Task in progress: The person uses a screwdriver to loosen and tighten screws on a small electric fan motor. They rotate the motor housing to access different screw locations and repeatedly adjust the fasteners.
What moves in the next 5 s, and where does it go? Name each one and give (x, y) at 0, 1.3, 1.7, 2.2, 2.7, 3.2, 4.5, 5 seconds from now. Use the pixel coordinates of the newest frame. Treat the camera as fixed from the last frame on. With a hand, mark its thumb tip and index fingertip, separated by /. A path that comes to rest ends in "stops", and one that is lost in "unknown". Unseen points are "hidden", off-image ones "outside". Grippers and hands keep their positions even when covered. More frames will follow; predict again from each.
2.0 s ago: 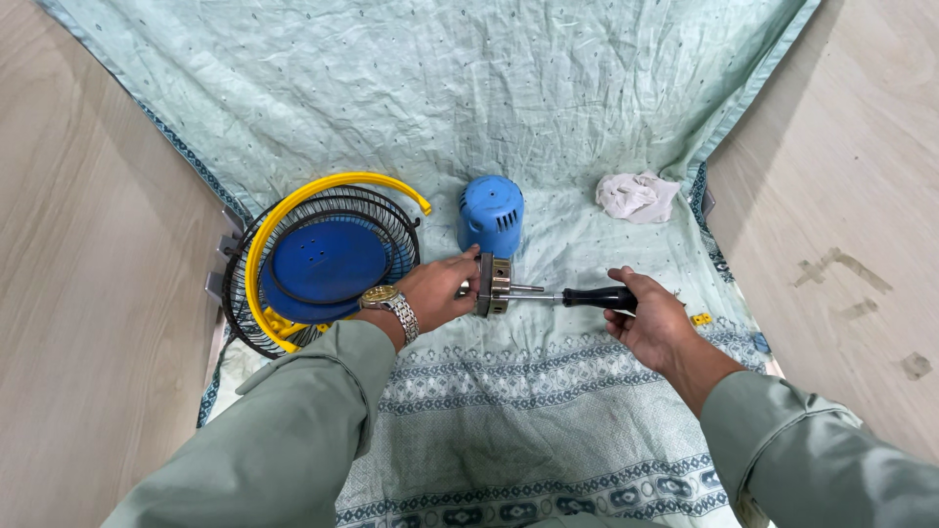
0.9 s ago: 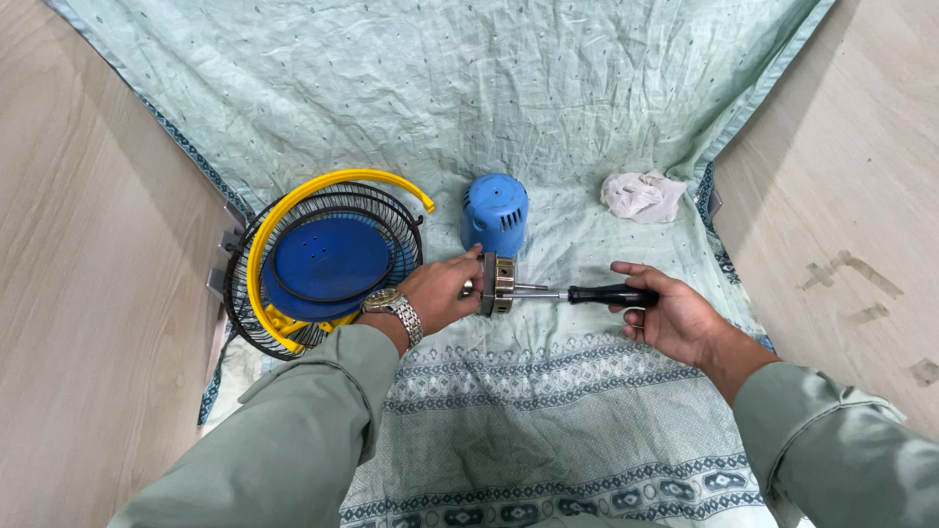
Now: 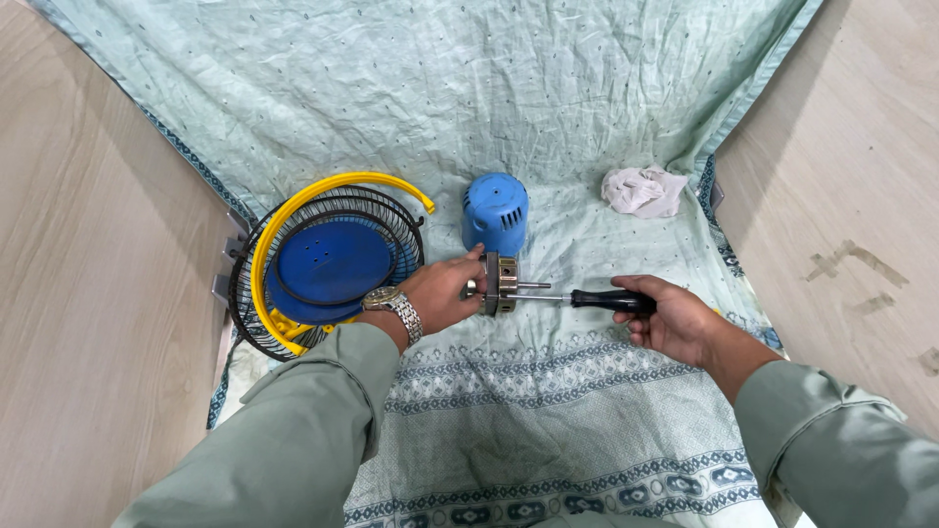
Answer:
black-handled screwdriver: (584, 299) (584, 312) (585, 306) (585, 304) (584, 312) (584, 310) (594, 317) (587, 338)
right hand: (630, 281)/(608, 283) (628, 296)/(604, 303) (627, 307)/(613, 283) (633, 298)/(617, 285) (634, 307)/(613, 298) (633, 297)/(616, 295) (639, 310)/(624, 284) (609, 341)/(596, 319)

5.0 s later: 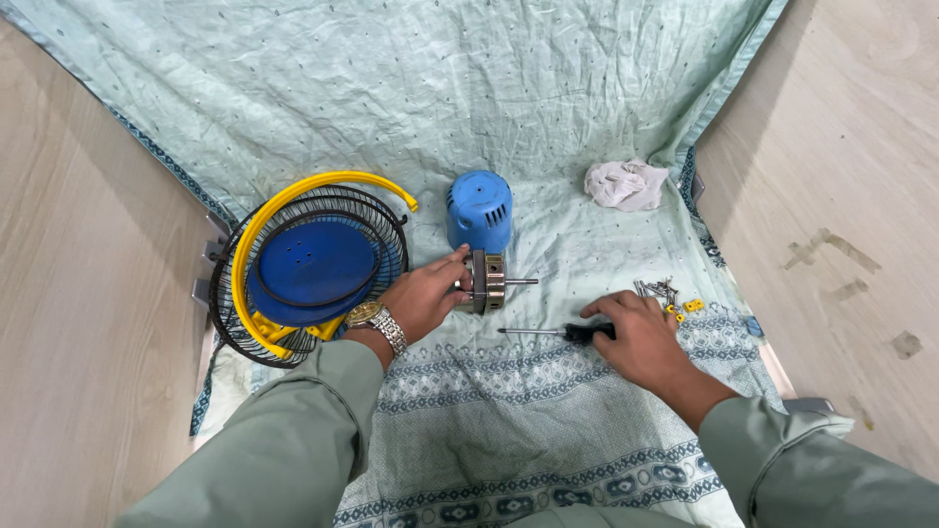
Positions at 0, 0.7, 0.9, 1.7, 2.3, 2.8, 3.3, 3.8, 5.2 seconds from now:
black-handled screwdriver: (575, 333) (600, 325) stops
left hand: (464, 299)/(457, 286) (465, 299)/(465, 288) (467, 301)/(464, 288) (464, 282)/(465, 272) (456, 294)/(457, 279) (481, 344)/(479, 343) (479, 336)/(471, 335) (521, 310)/(533, 324) (483, 298)/(463, 260)
right hand: (598, 334)/(584, 313) (499, 284)/(495, 301) (495, 286)/(495, 300) (496, 285)/(497, 294) (524, 276)/(524, 282) (676, 277)/(681, 284) (661, 284)/(666, 291) (543, 313)/(543, 312) (514, 300)/(517, 265)

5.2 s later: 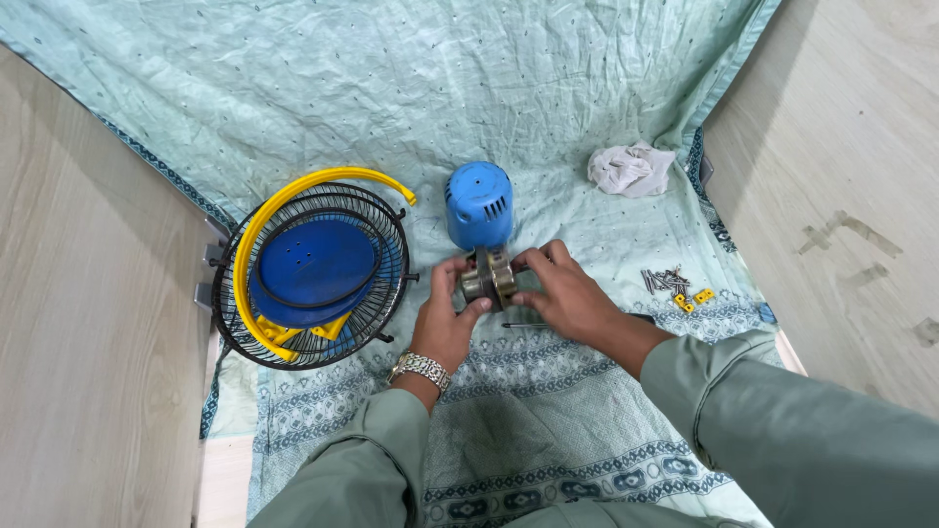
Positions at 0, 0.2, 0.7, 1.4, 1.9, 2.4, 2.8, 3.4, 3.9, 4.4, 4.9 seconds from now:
black-handled screwdriver: (540, 326) (540, 326) (589, 335) (630, 286) (593, 294) (597, 292) (597, 282) (603, 289) (600, 284) (595, 285) (594, 280)
metal fan motor: (489, 279) (501, 285) stops
left hand: (487, 300)/(465, 262) (488, 317)/(471, 284) (493, 315)/(488, 306) stops
right hand: (518, 301)/(520, 265) (534, 318)/(533, 277) (630, 335)/(629, 315) (687, 247)/(664, 258) (656, 268)/(627, 279) (658, 259)/(645, 252) (652, 231)/(625, 226) (635, 234)/(606, 234) (650, 233)/(626, 257) (651, 229)/(625, 253) (655, 228)/(625, 240)

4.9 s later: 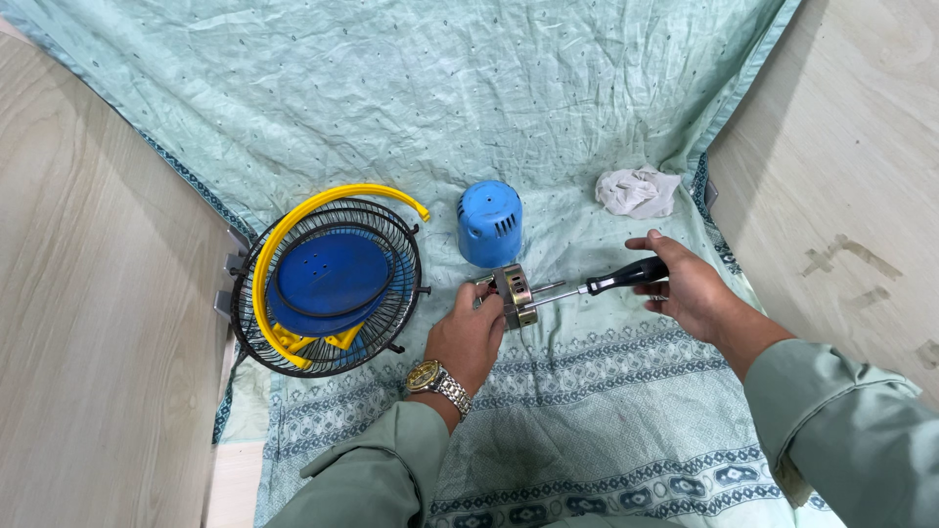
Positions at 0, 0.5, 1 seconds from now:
right hand: (658, 244)/(629, 255) (657, 235)/(631, 231) (653, 247)/(634, 221)

